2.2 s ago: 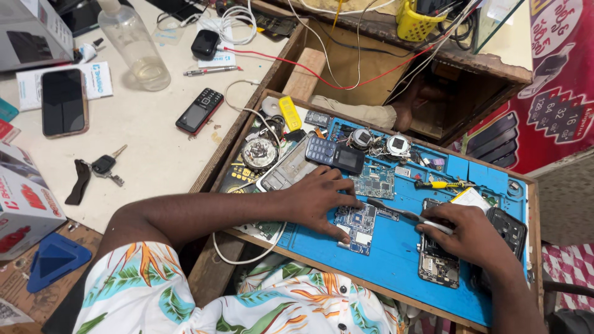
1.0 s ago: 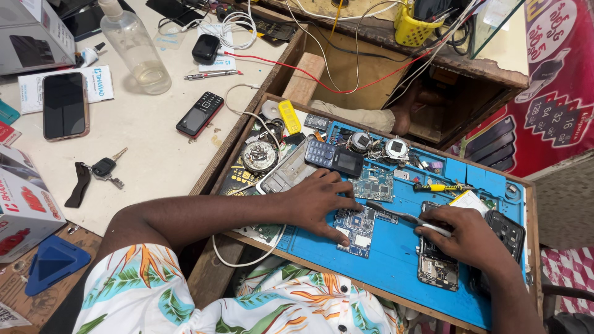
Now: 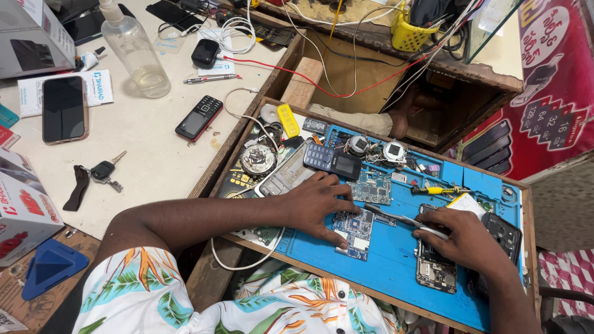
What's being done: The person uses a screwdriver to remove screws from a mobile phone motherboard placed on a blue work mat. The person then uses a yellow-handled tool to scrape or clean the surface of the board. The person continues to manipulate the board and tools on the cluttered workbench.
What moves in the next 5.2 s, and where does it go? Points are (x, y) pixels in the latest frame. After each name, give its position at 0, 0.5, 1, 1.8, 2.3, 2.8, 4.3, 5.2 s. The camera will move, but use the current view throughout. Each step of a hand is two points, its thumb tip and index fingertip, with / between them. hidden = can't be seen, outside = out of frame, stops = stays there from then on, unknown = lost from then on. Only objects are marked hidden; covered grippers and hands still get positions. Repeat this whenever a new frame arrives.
left hand: (340, 251)/(357, 212) (341, 251)/(357, 211) (340, 252)/(356, 213) (341, 252)/(357, 214) (342, 253)/(357, 216) (342, 253)/(357, 217) (344, 249)/(357, 218) (347, 226)/(354, 219)

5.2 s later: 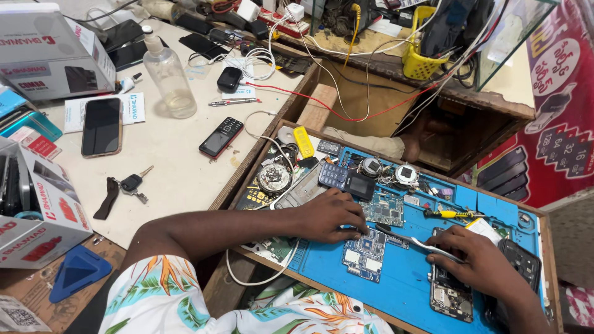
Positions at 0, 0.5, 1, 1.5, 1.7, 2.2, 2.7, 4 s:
grey and white toothbrush: (415, 241) (408, 254) (398, 247) (396, 242) (391, 249) (390, 256) (412, 260) (412, 260)
yellow-handled screwdriver: (447, 213) (447, 213) (447, 213) (447, 213) (447, 213) (447, 213) hidden (413, 230)
left hand: (356, 243)/(363, 237) (356, 243)/(358, 230) (348, 270)/(356, 228) (347, 270)/(358, 229) (350, 271)/(374, 222) (352, 265)/(376, 220) (354, 263)/(373, 222) (354, 262)/(370, 225)
right hand: (426, 260)/(427, 243) (429, 265)/(416, 246) (421, 262)/(403, 244) (418, 259)/(400, 238) (413, 267)/(398, 253) (413, 271)/(394, 252) (447, 230)/(437, 200) (422, 238)/(427, 220)

